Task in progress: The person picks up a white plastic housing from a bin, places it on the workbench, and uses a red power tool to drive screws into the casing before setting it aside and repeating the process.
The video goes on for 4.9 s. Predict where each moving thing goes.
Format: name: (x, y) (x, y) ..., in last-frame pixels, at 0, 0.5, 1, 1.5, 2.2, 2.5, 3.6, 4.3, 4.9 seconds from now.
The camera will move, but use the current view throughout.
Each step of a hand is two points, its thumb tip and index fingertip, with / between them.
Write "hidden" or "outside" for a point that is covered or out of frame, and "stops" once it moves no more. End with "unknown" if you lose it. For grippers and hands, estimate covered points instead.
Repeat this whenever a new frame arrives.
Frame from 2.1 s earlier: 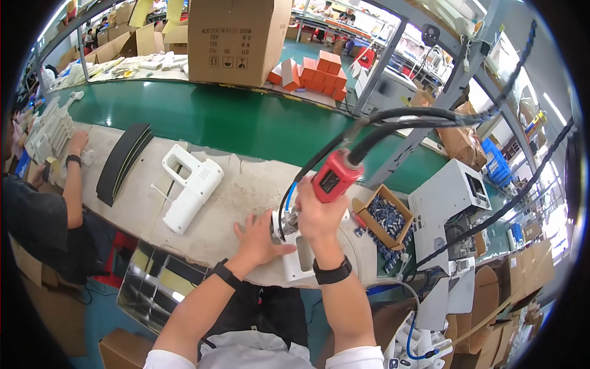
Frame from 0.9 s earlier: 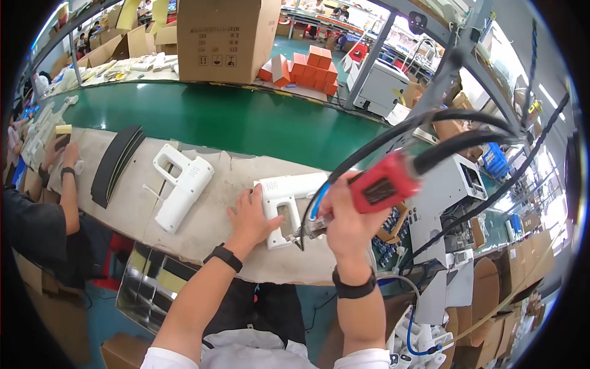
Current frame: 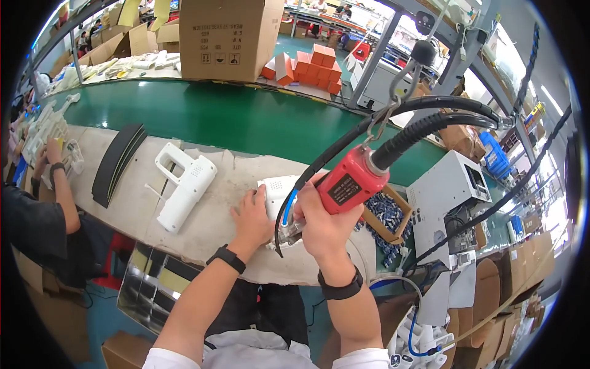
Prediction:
red power screwdriver: (343, 188) (343, 180) (429, 204) (429, 204) (429, 204) (429, 204) (401, 205) (374, 162) (399, 176)
white plastic housing: (284, 200) (281, 191) (252, 272) (352, 354) hidden hidden hidden hidden hidden
white plastic housing: (184, 185) (184, 185) (184, 185) (184, 185) (184, 185) (184, 185) (238, 210) (258, 226) (259, 225)
left hand: (280, 218)/(262, 188) (271, 212)/(262, 188) (202, 274)/(193, 234) (267, 299)/(276, 266) (232, 263)/(232, 241) (157, 215)/(145, 192) (263, 232)/(256, 206) (288, 240)/(281, 220) (291, 236)/(280, 217)
right hand: (303, 184)/(307, 183) (298, 174)/(305, 163) (313, 290)/(337, 266) outside/(379, 357) outside outside (359, 197)/(372, 184) (346, 156)/(344, 158) (357, 163)/(356, 167)

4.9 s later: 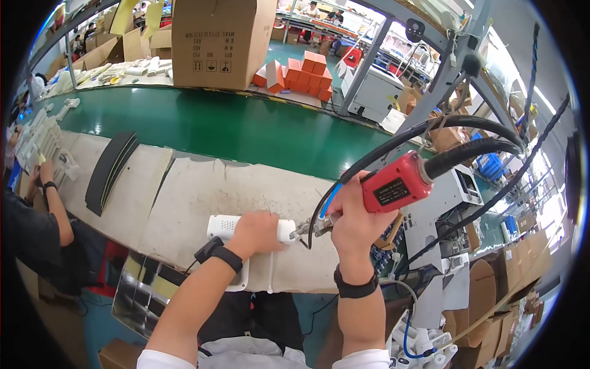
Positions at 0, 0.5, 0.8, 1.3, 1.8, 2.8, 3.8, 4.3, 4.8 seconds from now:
red power screwdriver: (385, 190) (334, 197) (388, 189) (355, 167) (341, 162) (320, 194) (300, 149) (345, 166) (303, 158)
white plastic housing: (251, 235) (248, 236) (248, 243) (269, 243) (270, 243) (273, 250) (272, 237) (281, 244) (275, 243)
left hand: (283, 245)/(271, 226) (277, 249)/(268, 223) (251, 256)/(245, 225) (274, 256)/(264, 228) (274, 258)/(261, 224) (275, 250)/(270, 223) (237, 238)/(236, 213) (265, 252)/(251, 221) (269, 255)/(249, 222)
right hand: (345, 176)/(344, 179) (314, 189)/(337, 174) (364, 171)/(363, 169) (330, 154)/(331, 156) (313, 154)/(312, 158) (296, 183)/(298, 175) (268, 148)/(276, 140) (303, 156)/(304, 154) (274, 155)/(274, 156)

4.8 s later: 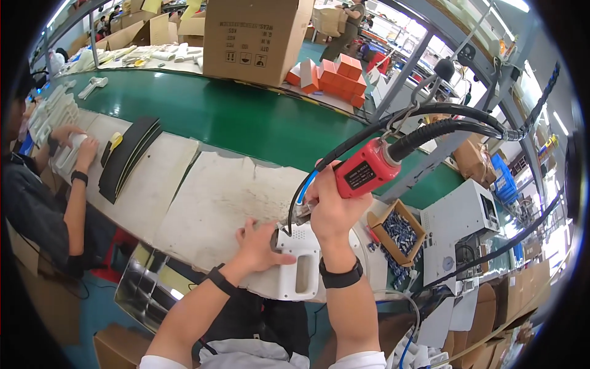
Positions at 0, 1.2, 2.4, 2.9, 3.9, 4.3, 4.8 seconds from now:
red power screwdriver: (358, 174) (341, 198) (425, 227) (432, 232) (418, 241) stops
white plastic housing: (301, 251) (308, 254) (307, 210) (305, 212) (261, 244) (296, 320) outside
white plastic housing: hidden hidden (216, 187) (216, 187) (216, 187) (216, 187) (220, 207)
left hand: (293, 262)/(274, 225) (302, 264)/(280, 217) (294, 234)/(275, 198) (296, 235)/(277, 200) (245, 261)/(228, 219) (221, 300)/(216, 251) (213, 248)/(209, 220)
right hand: (325, 166)/(324, 167) (312, 193)/(312, 194) (390, 214)/(391, 216) (381, 223)/(384, 224) (413, 276)/(429, 258) (333, 345)/(331, 321) outside

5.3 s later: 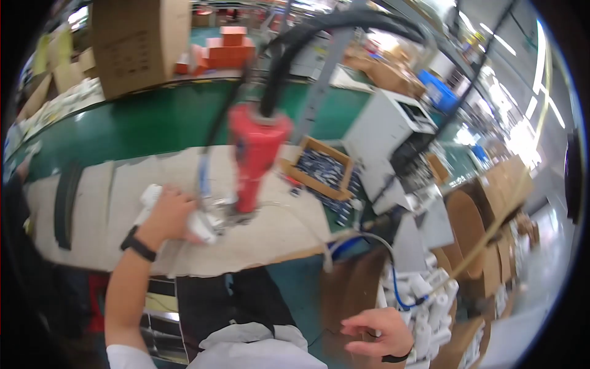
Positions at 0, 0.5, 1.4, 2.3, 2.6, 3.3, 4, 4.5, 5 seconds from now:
red power screwdriver: (253, 155) (220, 111) (207, 126) (210, 106) (188, 112) (193, 107) (165, 105) (139, 99) (144, 117)
white plastic housing: (177, 214) (176, 221) (174, 222) (197, 223) (203, 222) stops
left hand: (202, 243)/(195, 207) (209, 228)/(196, 211) (211, 223)/(196, 204) (201, 239)/(184, 214) (206, 238)/(187, 211) (208, 228)/(189, 204) (197, 233)/(174, 204) stops
right hand: (348, 341)/(348, 321) (202, 132)/(213, 116) (190, 133)/(197, 134) (200, 116)/(210, 102) (178, 123)/(184, 121) (176, 123)/(184, 125) (154, 120)/(161, 123) (137, 110)/(147, 115) (139, 130)/(147, 134)

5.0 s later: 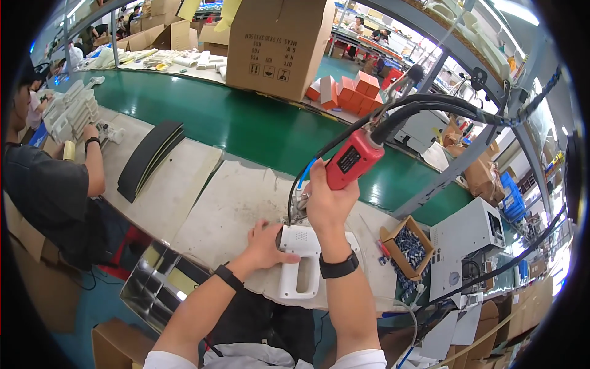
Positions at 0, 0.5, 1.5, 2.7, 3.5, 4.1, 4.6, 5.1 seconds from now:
red power screwdriver: (348, 163) (373, 172) (387, 190) (351, 173) (349, 188) (368, 194) (382, 200) (382, 204)
left hand: (298, 261)/(282, 226) (299, 257)/(286, 229) (286, 240)/(291, 230) (295, 263)/(282, 229) (302, 261)/(290, 223) (307, 252)/(300, 222) (282, 245)/(290, 236) (286, 243)/(294, 235)
right hand: (317, 160)/(321, 167) (335, 166)/(338, 166) (339, 178)/(345, 177) (317, 168)/(321, 173) (314, 183)/(319, 189) (330, 188)/(333, 191) (336, 188)/(339, 192) (335, 190)/(344, 187)

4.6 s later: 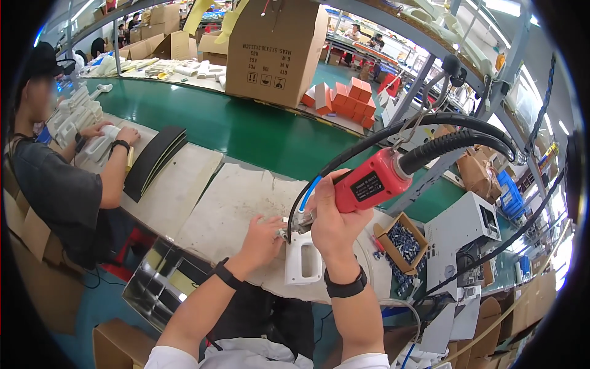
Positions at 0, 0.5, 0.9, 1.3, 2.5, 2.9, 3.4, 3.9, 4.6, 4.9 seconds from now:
red power screwdriver: (363, 186) (364, 189) (350, 190) (325, 193) (416, 206) (419, 210) (362, 212) (357, 202) (377, 179) (377, 204)
white plastic housing: (304, 247) (304, 249) (304, 248) (303, 246) (305, 217) (310, 218) (306, 218) (302, 218) (286, 229) (277, 284)
left hand: (279, 240)/(287, 232) (283, 236)/(290, 229) (299, 249)/(291, 215) (300, 258)/(295, 223) (296, 237)/(278, 203) (297, 239)/(279, 205) (298, 239)/(281, 205) (293, 235)/(281, 206) (267, 245)/(258, 207) (226, 285)/(225, 242)
right hand: (322, 177)/(325, 181) (320, 177)/(328, 175) (313, 182)/(318, 183) (298, 189)/(302, 192) (384, 197)/(389, 190) (387, 200)/(388, 202) (337, 207)/(342, 209) (316, 202)/(323, 203) (359, 218)/(385, 202) (313, 313)/(333, 290)

